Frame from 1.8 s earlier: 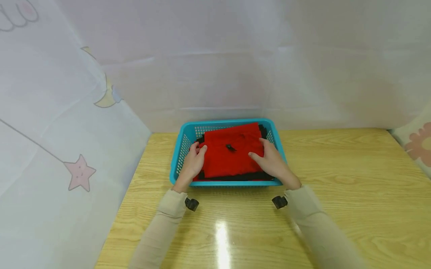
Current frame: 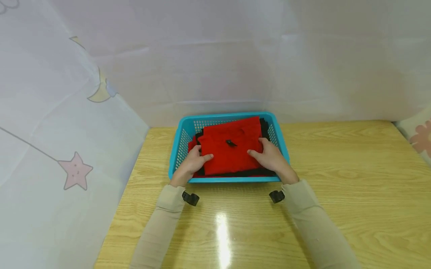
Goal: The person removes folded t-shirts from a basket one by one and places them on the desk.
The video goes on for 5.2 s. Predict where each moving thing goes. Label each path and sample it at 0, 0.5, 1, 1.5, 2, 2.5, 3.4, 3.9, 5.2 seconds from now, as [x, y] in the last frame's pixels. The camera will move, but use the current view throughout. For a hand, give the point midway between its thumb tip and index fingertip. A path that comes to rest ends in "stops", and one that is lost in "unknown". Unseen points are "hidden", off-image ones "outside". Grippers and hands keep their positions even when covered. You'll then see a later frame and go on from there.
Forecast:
folded red t-shirt with black tag: [232, 146] [232, 146] [232, 149] [231, 154] [230, 155] [230, 153] [230, 149] [231, 147] [235, 143]
right hand: [259, 144] [261, 143] [261, 140] [256, 145] [250, 148] [253, 145] [256, 141] [258, 139] [266, 135]

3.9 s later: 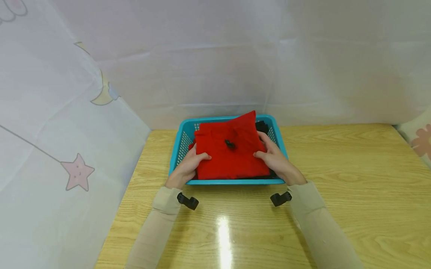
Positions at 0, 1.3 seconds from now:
right hand: [257, 142] [265, 138]

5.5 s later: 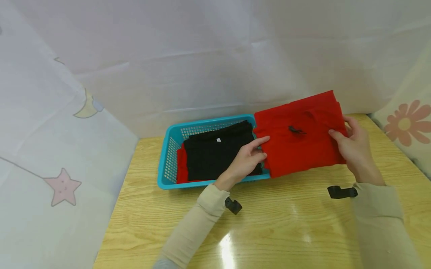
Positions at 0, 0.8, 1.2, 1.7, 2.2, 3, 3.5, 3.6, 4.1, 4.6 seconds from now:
folded red t-shirt with black tag: [301, 136] [308, 142] [311, 145] [311, 148] [310, 151] [306, 159] stops
left hand: [274, 146] [284, 149] [287, 151] [288, 151] [290, 152] [275, 159] [233, 154] [225, 153] [201, 151] [193, 152]
right hand: [337, 122] [344, 132] [344, 136] [342, 136] [338, 139] [334, 142] [336, 143] [337, 143] [336, 152] [314, 137]

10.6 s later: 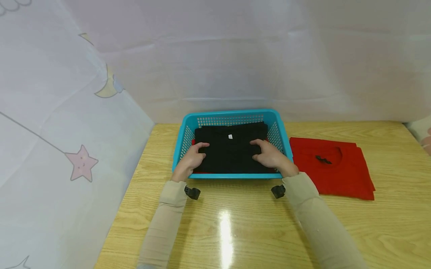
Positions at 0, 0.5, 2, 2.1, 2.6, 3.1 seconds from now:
folded black t-shirt: [231, 149] [231, 147] [231, 144] [231, 144] [231, 143] [232, 140]
left hand: [211, 149] [213, 144] [210, 140] [210, 139] [208, 137] [206, 133]
right hand: [257, 149] [256, 145] [260, 134] [261, 133] [262, 134] [264, 132]

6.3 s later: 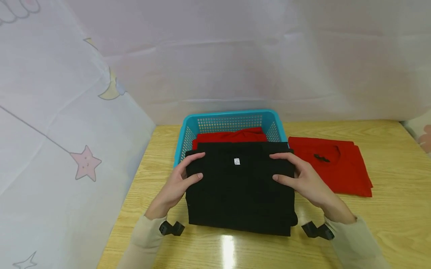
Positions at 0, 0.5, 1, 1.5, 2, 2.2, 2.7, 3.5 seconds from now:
folded black t-shirt: [240, 188] [242, 192] [240, 200] [242, 209] [243, 219] [244, 222] [245, 225] [246, 227]
left hand: [208, 166] [201, 168] [199, 173] [201, 184] [204, 189] [204, 192] [207, 195] [211, 197]
right hand: [278, 167] [281, 177] [281, 186] [283, 197] [285, 206] [284, 208] [282, 209] [279, 210]

